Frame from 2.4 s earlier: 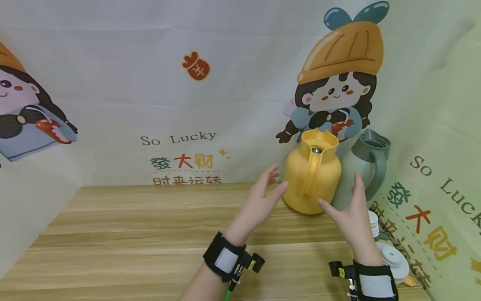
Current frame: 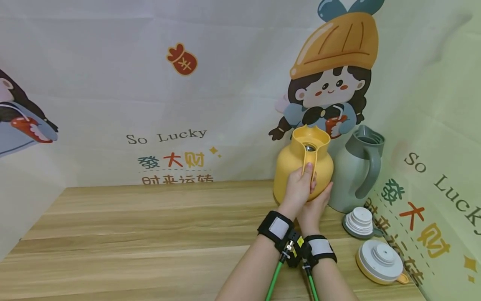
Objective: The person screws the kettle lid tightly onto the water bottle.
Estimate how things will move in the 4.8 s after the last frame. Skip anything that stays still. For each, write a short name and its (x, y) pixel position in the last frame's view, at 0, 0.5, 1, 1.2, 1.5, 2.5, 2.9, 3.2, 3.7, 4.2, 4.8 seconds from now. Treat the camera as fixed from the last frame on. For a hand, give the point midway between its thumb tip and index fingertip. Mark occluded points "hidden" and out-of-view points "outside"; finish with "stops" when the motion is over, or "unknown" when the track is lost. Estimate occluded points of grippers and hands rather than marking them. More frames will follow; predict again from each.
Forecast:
yellow thermos kettle: (304, 167) (300, 166) (292, 163) (287, 166) (277, 177) (253, 213) (253, 216) stops
left hand: (302, 170) (299, 170) (295, 170) (294, 175) (288, 188) (263, 230) (259, 234) stops
right hand: (304, 184) (302, 182) (297, 178) (296, 177) (283, 183) (268, 223) (267, 225) (269, 225) (268, 229) (267, 233) (273, 237)

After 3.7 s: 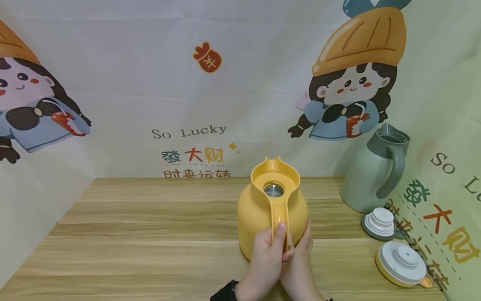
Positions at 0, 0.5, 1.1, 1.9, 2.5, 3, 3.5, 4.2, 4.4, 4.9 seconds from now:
yellow and white kettle lid: (401, 264) (401, 264) (401, 264) (401, 264) (401, 264) (398, 264) (398, 264) (396, 263) (392, 259) (380, 242)
right hand: (286, 225) (284, 228) (291, 233) (345, 207) (366, 222) (367, 236) (367, 242) (368, 243) (365, 237) (363, 226)

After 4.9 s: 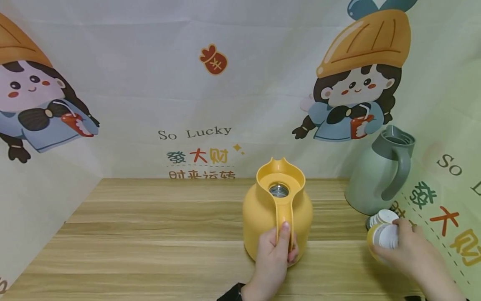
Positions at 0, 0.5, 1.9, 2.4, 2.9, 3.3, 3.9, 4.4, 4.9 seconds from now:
yellow and white kettle lid: (386, 243) (380, 234) (372, 213) (367, 206) (367, 193) (361, 179) (331, 165) (302, 164) (290, 167)
right hand: (368, 228) (357, 216) (363, 203) (355, 198) (354, 189) (346, 178) (318, 166) (291, 166) (278, 166)

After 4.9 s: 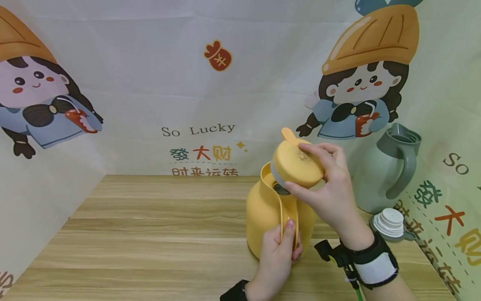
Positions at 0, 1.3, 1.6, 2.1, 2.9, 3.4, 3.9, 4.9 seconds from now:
yellow and white kettle lid: (297, 166) (287, 170) (286, 172) (285, 172) stops
right hand: (283, 164) (273, 169) (272, 170) (271, 171) (270, 171) (273, 171) (273, 168) (258, 173)

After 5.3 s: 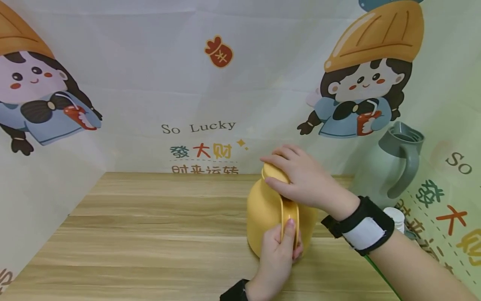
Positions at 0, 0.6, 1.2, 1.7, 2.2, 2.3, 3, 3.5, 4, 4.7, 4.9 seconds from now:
right hand: (256, 168) (259, 163) (257, 167) (256, 166) (262, 162) (262, 163) (259, 166) (261, 163) (264, 162) (253, 168) (255, 172)

